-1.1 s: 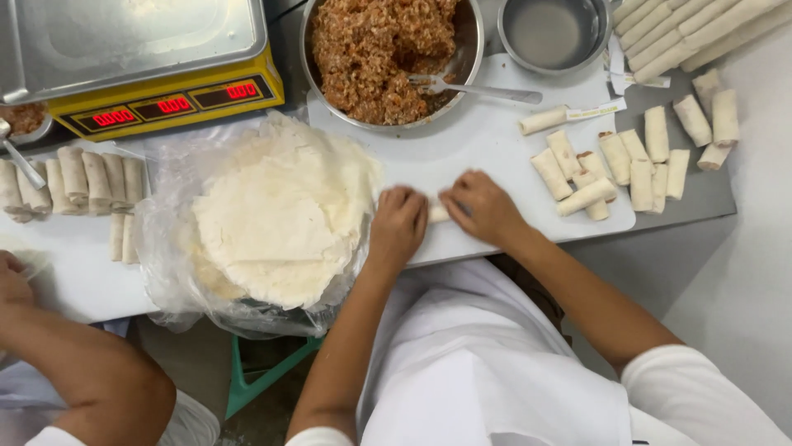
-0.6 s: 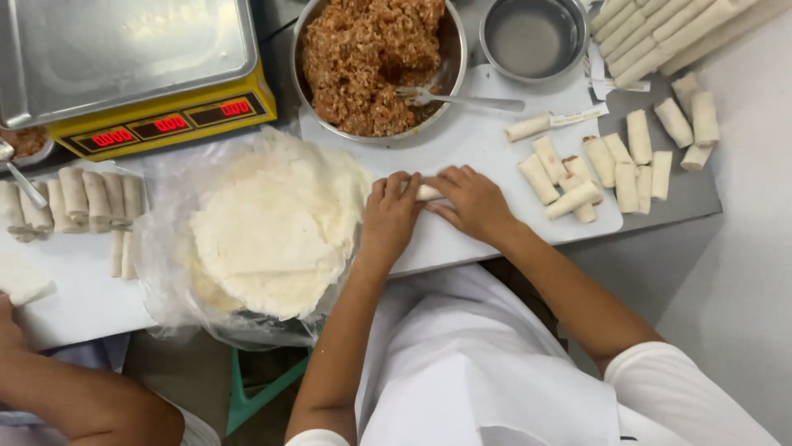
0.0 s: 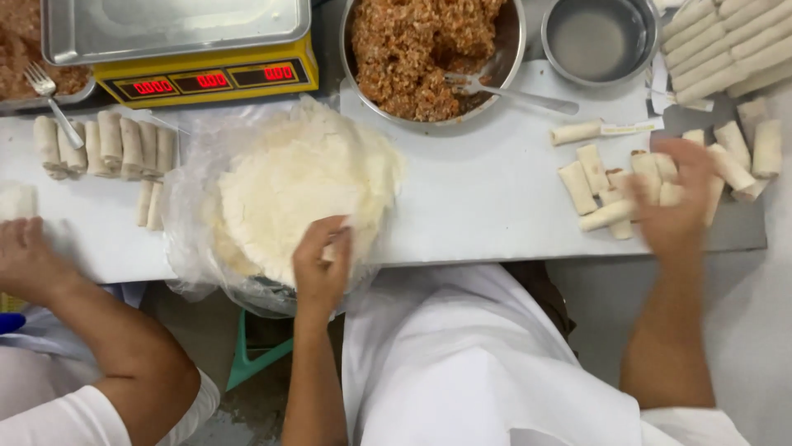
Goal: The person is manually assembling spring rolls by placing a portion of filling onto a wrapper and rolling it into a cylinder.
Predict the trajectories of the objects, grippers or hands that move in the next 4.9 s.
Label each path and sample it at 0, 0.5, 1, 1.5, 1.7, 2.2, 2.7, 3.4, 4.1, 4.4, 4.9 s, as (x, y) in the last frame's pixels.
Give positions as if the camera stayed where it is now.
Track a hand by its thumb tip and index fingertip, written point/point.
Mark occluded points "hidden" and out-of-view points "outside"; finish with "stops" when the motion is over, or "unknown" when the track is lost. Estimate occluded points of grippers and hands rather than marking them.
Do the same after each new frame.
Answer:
thin white spring roll wrapper: hidden (464, 196) (445, 214) (470, 156) (472, 205) (463, 214) stops
metal fork: (507, 93) (507, 93) (507, 93) (507, 93) (507, 93) (507, 93) (502, 62) (515, 232) (502, 71) (491, 104) (509, 240)
left hand: (349, 237)/(352, 228) (440, 212)/(441, 182) (413, 186)/(429, 177) (444, 206)/(460, 200) (444, 250)/(456, 239) (450, 266)/(458, 252) (468, 267)/(481, 254) (480, 256)/(483, 227) (451, 262)/(454, 223) (454, 264)/(446, 217) (470, 254)/(461, 215)
right hand: (624, 184)/(654, 150) (499, 174)/(496, 178) (464, 227)/(453, 189) (521, 188)/(518, 181) (552, 182)/(542, 184) (454, 187)/(459, 175) (531, 70)/(512, 68) (532, 227)/(520, 226) (533, 64)/(510, 68) (514, 115)/(510, 109) (546, 235)/(534, 233)

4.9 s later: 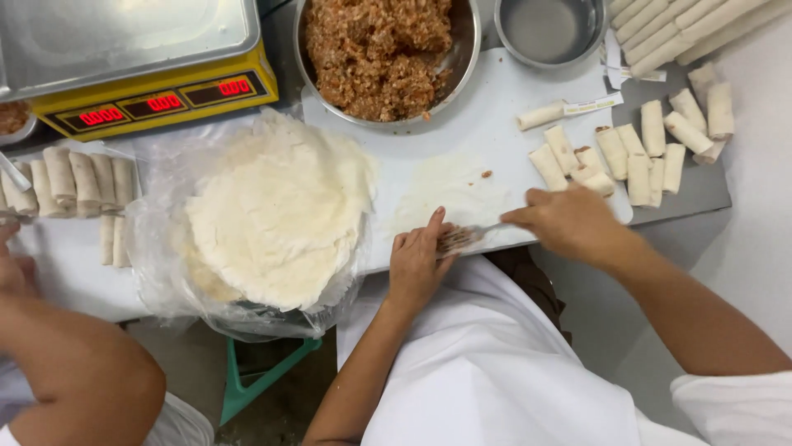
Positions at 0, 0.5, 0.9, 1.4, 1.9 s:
metal fork: (493, 228) (449, 84) stops
left hand: (456, 246)/(443, 209) (452, 252)/(460, 228) (456, 263)/(470, 250) (451, 255)/(465, 245) (446, 214)/(440, 193)
right hand: (528, 219)/(516, 218) (466, 162)/(451, 166) (504, 173)/(497, 175) (507, 178)/(484, 185) (463, 205)/(450, 183)

